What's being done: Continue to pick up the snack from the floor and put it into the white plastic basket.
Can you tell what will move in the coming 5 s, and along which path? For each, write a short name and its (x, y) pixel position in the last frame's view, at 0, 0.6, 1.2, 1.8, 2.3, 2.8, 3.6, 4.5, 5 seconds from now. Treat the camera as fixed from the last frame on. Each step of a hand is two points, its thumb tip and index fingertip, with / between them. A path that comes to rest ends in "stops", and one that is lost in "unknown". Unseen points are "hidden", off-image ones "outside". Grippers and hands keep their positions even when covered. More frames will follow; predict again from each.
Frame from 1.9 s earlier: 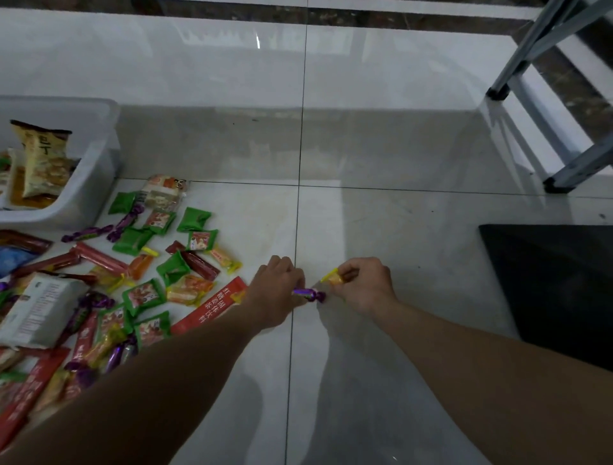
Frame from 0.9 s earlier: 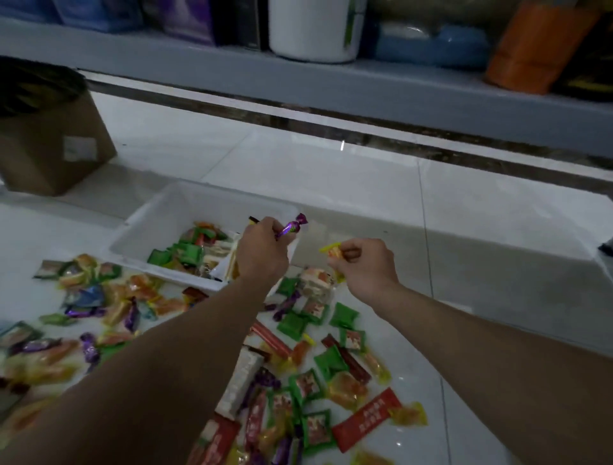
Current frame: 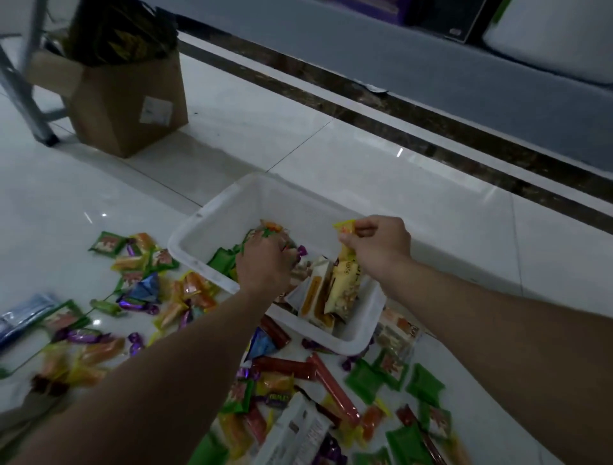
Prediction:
purple twist-wrapped candy: (295, 251) (298, 261) (301, 271) (301, 271) (301, 271) (301, 271) hidden hidden hidden
yellow-wrapped jelly candy: (346, 230) (345, 240) (343, 249) stops
clear cracker packet: (397, 331) (397, 331) (397, 331) (387, 325) (414, 318) (426, 319) (469, 281) (339, 236) (312, 242)
green snack packet with picture: (391, 367) (391, 367) (391, 367) (391, 367) (390, 372) (393, 361) (388, 294) (269, 243) (273, 248)
left hand: (291, 245)/(283, 254) (373, 267)/(350, 246) (445, 345)/(418, 314) (393, 360)/(373, 333) (402, 374)/(378, 342) (400, 370)/(393, 349) (398, 288)/(381, 273) (279, 239)/(262, 227) (278, 249)/(262, 230)
right hand: (342, 230)/(350, 224) (412, 251)/(414, 232) (444, 313)/(444, 293) (384, 340)/(393, 314) (413, 317)/(421, 309) (429, 321)/(434, 308) (474, 281)/(482, 266) (337, 234)/(347, 224) (321, 230)/(340, 212)

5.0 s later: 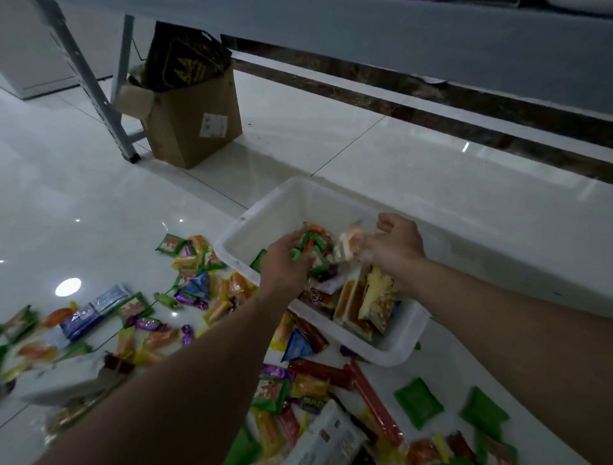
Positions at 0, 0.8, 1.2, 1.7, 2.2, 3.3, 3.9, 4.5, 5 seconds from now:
pair of green snack packets: (488, 429) (488, 429) (488, 429) (487, 411) (517, 400) (436, 288) (357, 243) (329, 251) hidden
plain green snack packet: (419, 402) (419, 402) (419, 402) (419, 402) (430, 402) (329, 280) (299, 255) (300, 265) hidden
left hand: (313, 251)/(298, 232) (508, 373)/(484, 329) (473, 421)/(446, 376) (432, 422)/(413, 375) (438, 420)/(440, 385) (337, 292)/(340, 273) (299, 259)/(300, 233) (311, 266)/(305, 240) (367, 298)/(351, 258)
right hand: (356, 232)/(379, 212) (529, 357)/(538, 318) (505, 452)/(489, 367) (494, 429)/(484, 409) (507, 419)/(501, 386) (411, 296)/(430, 271) (336, 244)/(358, 224) (339, 262)/(349, 235) (398, 309)/(404, 266)

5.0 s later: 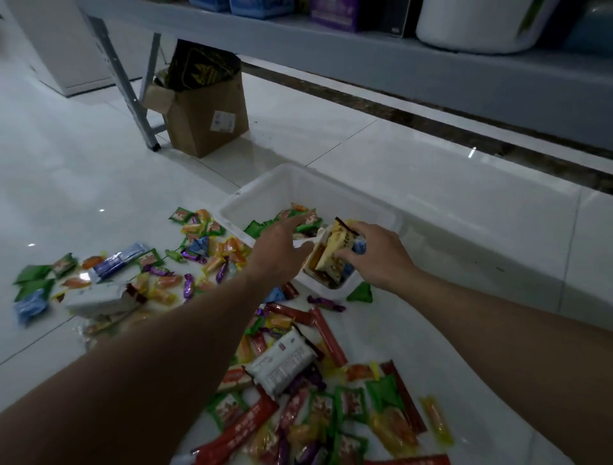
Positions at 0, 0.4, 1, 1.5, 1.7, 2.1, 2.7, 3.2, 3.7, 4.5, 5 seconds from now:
white snack pack with dark red ends: (283, 362) (283, 362) (283, 362) (295, 343) (291, 342) (286, 338) (280, 336) (273, 334) (286, 299) (315, 219) (305, 232)
pair of green picture snack packets: (351, 425) (351, 425) (351, 425) (351, 425) (341, 423) (338, 412) (338, 402) (339, 382) (334, 309) (363, 234) (361, 238)
left hand: (312, 237)/(305, 211) (284, 285)/(272, 254) (311, 370)/(298, 322) (286, 363)/(291, 321) (282, 359)/(287, 320) (278, 357)/(278, 316) (271, 356)/(272, 317) (263, 354)/(265, 315) (277, 322)/(275, 284) (311, 223)/(302, 201) (320, 253)/(303, 230)
right hand: (335, 248)/(347, 222) (323, 274)/(341, 252) (339, 354)/(362, 319) (329, 448)/(342, 380) outside/(333, 391) (353, 422)/(329, 391) (351, 420)/(328, 378) (332, 393)/(335, 379) (320, 309)/(335, 296) (356, 225)/(369, 219) (361, 221)/(379, 209)

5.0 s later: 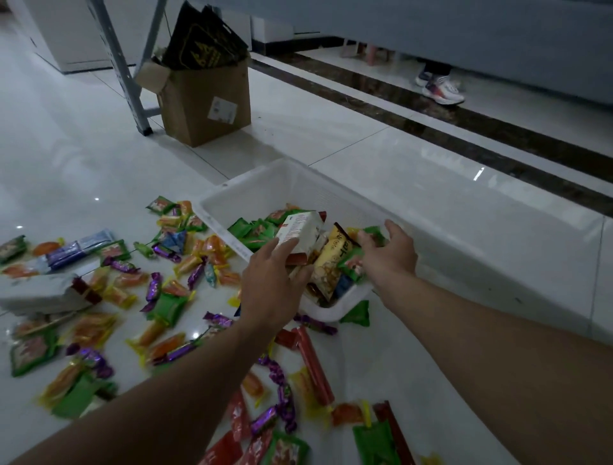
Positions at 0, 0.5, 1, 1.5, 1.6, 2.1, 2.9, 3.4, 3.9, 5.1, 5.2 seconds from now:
long red sachet with barcode: (222, 452) (222, 452) (222, 452) (222, 452) (222, 456) (235, 446) (222, 357) (254, 268) (309, 228) (311, 267) (310, 274)
yellow-wrapped orange jelly candy: outside outside outside outside outside (286, 452) (281, 376) (325, 283) (368, 231) hidden hidden
left hand: (311, 262)/(293, 233) (278, 329)/(260, 292) (236, 399)/(223, 350) (217, 438)/(213, 380) (221, 459)/(214, 392) outside/(206, 463) (219, 398)/(222, 373) (272, 294)/(266, 281) (331, 236)/(319, 227) (315, 247)/(297, 226) (307, 255)/(294, 234)
right hand: (364, 228)/(386, 216) (358, 314)/(378, 288) (282, 437)/(306, 393) outside/(259, 435) outside/(261, 437) (274, 459)/(283, 444) (273, 371)/(283, 361) (312, 279)/(322, 276) (367, 229)/(373, 233) (360, 237)/(368, 221) (359, 247)/(370, 230)

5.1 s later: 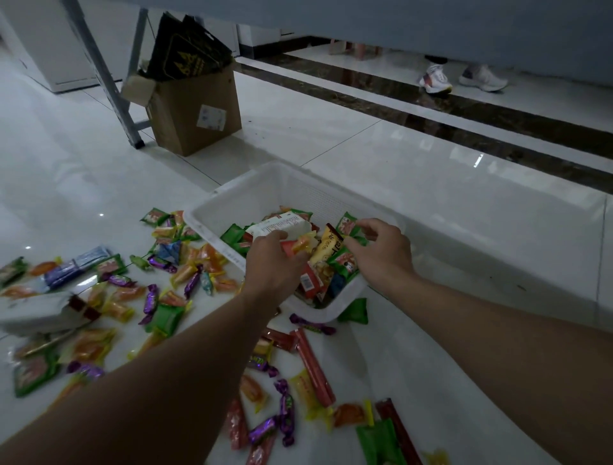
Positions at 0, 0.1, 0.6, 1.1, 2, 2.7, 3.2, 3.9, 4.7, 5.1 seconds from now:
plain green snack packet: (380, 441) (380, 441) (380, 441) (380, 441) (348, 419) (309, 382) (289, 303) (288, 250) (278, 265) (278, 265)
dark red stick packet: (399, 431) (399, 431) (399, 431) (399, 431) (390, 423) (389, 391) (347, 307) (337, 250) (326, 263) (326, 263)
left hand: (305, 248)/(286, 228) (296, 257)/(282, 237) (308, 397)/(292, 359) outside/(392, 444) (349, 433)/(337, 390) (326, 402)/(309, 370) (304, 317)/(291, 304) (290, 257)/(274, 240) (143, 169)/(123, 131) unknown
right hand: (349, 235)/(357, 218) (348, 245)/(359, 227) (353, 381)/(372, 344) outside/(442, 435) (402, 458)/(397, 428) (390, 393)/(387, 390) (334, 302)/(347, 302) (332, 240)/(341, 234) (262, 162)/(297, 131) unknown

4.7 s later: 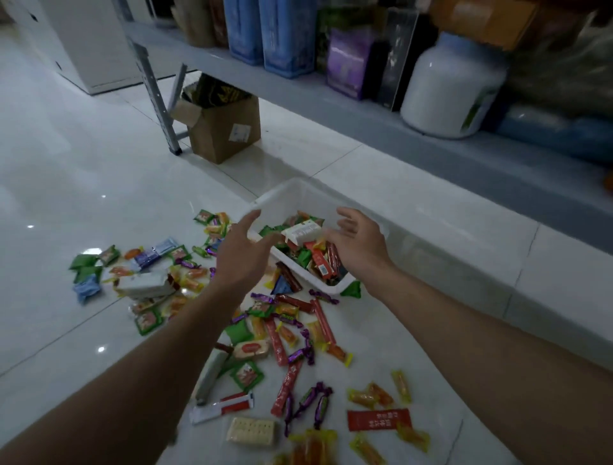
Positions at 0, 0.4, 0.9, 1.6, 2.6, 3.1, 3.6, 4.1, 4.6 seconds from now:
purple twist-wrapped candy: hidden hidden hidden hidden hidden hidden (169, 207) (184, 238) (198, 265)

